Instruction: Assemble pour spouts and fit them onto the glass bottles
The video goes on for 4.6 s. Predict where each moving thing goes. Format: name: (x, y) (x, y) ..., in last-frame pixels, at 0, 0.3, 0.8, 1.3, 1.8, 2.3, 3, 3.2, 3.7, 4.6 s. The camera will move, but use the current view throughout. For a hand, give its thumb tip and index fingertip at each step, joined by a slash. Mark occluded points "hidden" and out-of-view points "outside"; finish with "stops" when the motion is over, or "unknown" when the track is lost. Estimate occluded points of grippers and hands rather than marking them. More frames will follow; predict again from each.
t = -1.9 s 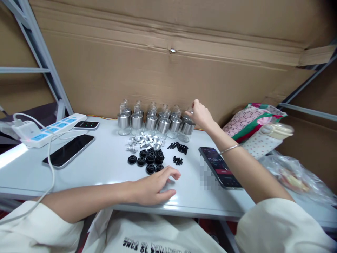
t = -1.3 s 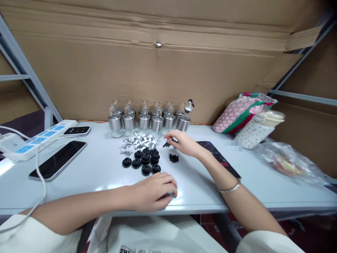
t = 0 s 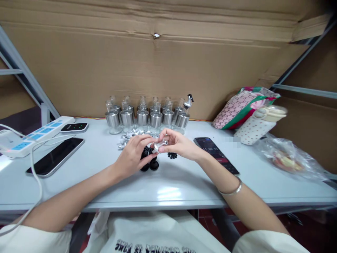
silver pour spout body: (159, 146) (159, 150) (160, 148) (161, 148) (160, 149) (159, 148) (161, 149) (161, 149) (163, 139) (167, 136)
small black-tipped valve pin: hidden hidden hidden hidden (162, 143) (162, 141) (165, 138) (166, 137) (167, 135) (171, 131)
left hand: (155, 153)/(157, 142) (158, 158)/(160, 148) (157, 158)/(161, 154) (158, 160)/(160, 155) (158, 159)/(161, 153) (159, 160)/(160, 151) (159, 161)/(161, 152) (159, 162)/(161, 151) (143, 150)/(148, 149) (144, 150)/(144, 148)
right hand: (158, 150)/(162, 141) (159, 152)/(160, 144) (173, 145)/(172, 148) unknown

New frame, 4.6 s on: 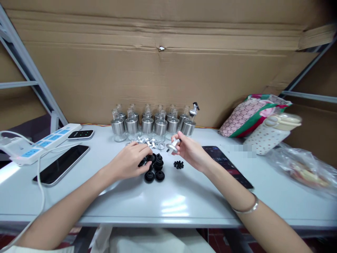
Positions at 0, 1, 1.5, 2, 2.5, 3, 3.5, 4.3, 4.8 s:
silver pour spout body: (173, 145) (171, 158) (172, 156) (172, 154) (173, 141) (166, 150) (166, 151) (164, 160) (164, 158)
round black stopper cap: (149, 158) (158, 157) (159, 158) (158, 156) (157, 153) (159, 155) (161, 155) hidden hidden
small black-tipped valve pin: (178, 141) (174, 149) (175, 148) (176, 146) (181, 139) hidden hidden hidden hidden
left hand: (150, 160)/(150, 157) (157, 162)/(152, 163) (155, 161)/(153, 163) (153, 159)/(152, 160) (151, 156)/(150, 160) (151, 158)/(153, 158) (154, 160)/(158, 152) (154, 175)/(166, 165) (153, 174)/(168, 165)
right hand: (176, 130)/(172, 142) (171, 140)/(167, 152) (171, 138)/(167, 151) (175, 137)/(170, 148) (180, 131)/(175, 138) (173, 140)/(169, 145) (172, 140)/(168, 146) (167, 151)/(164, 156) (165, 150)/(164, 155)

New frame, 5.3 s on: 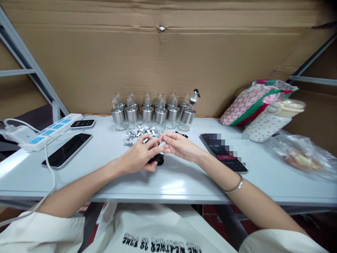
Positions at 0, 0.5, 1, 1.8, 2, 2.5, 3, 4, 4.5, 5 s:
silver pour spout body: (162, 144) (162, 145) (157, 136) hidden hidden hidden hidden hidden (157, 140) hidden
round black stopper cap: hidden hidden (155, 141) (155, 143) (155, 142) (156, 142) (157, 143) (157, 148) (157, 145) (156, 142)
left hand: (152, 157)/(164, 151) (154, 157)/(165, 151) (152, 143)/(157, 136) (157, 147)/(158, 137) (156, 146)/(158, 136) (155, 147)/(159, 137) (154, 147)/(160, 137) (152, 151)/(159, 146) (152, 148)/(158, 140) (153, 147)/(158, 138)
right hand: (163, 137)/(161, 141) (163, 137)/(160, 141) (160, 139)/(162, 132) (157, 150)/(157, 140) (157, 148)/(157, 139) (160, 148)/(157, 138) (162, 148)/(158, 139) (161, 153)/(162, 148) (156, 147)/(162, 145) (159, 143)/(155, 137)

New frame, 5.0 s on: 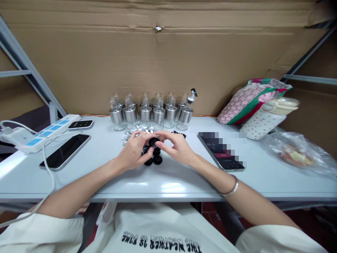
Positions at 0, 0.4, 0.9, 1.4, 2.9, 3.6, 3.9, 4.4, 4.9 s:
round black stopper cap: (154, 142) (154, 142) (153, 143) (154, 143) (155, 148) (155, 150) (154, 149) (152, 146) (153, 145)
left hand: (151, 146)/(156, 138) (152, 146)/(156, 139) (152, 147)/(157, 140) (151, 146)/(157, 138) (152, 151)/(148, 153) (152, 154)/(146, 156) (151, 152)/(147, 153) (153, 150)/(149, 147) (157, 149)/(147, 149)
right hand: (157, 142)/(153, 137) (159, 143)/(152, 137) (158, 145)/(153, 138) (155, 144)/(152, 137) (160, 153)/(157, 146) (160, 155)/(157, 149) (159, 153)/(154, 147) (156, 147)/(153, 142) (155, 146)/(152, 144)

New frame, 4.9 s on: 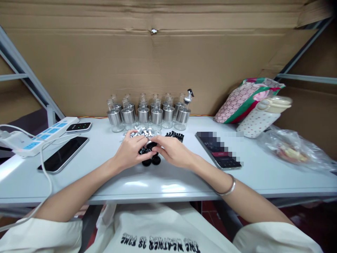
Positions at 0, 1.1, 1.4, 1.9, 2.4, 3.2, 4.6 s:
left hand: (155, 150)/(145, 150) (152, 149)/(147, 144) (153, 150)/(151, 142) (152, 151)/(152, 144) (152, 150)/(152, 140) (153, 148)/(153, 140) (150, 148)/(152, 143)
right hand: (153, 146)/(149, 145) (153, 149)/(149, 146) (153, 149)/(149, 146) (154, 146)/(150, 147) (157, 146)/(153, 144) (162, 136)/(160, 134) (158, 140)/(162, 137)

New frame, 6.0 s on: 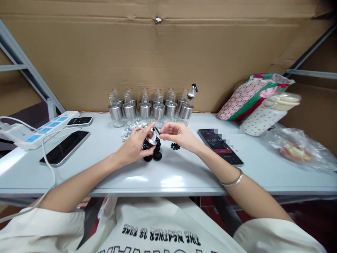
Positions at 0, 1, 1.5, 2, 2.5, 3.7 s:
silver pour spout body: (152, 138) (153, 137) (153, 137) (153, 138) (153, 146) (160, 140)
round black stopper cap: (149, 145) (150, 143) (150, 144) (149, 144) (150, 152) (158, 146)
black spout lever: (156, 131) (157, 131) (157, 132) (157, 132) (158, 138) (160, 133)
left hand: (153, 144)/(157, 124) (152, 144)/(158, 127) (152, 143)/(158, 126) (152, 144)/(157, 129) (149, 153)/(159, 134) (152, 147)/(161, 141)
right hand: (158, 138)/(161, 134) (159, 140)/(160, 133) (159, 139)/(160, 132) (158, 140)/(159, 133) (160, 145)/(155, 145) (161, 134)/(160, 136)

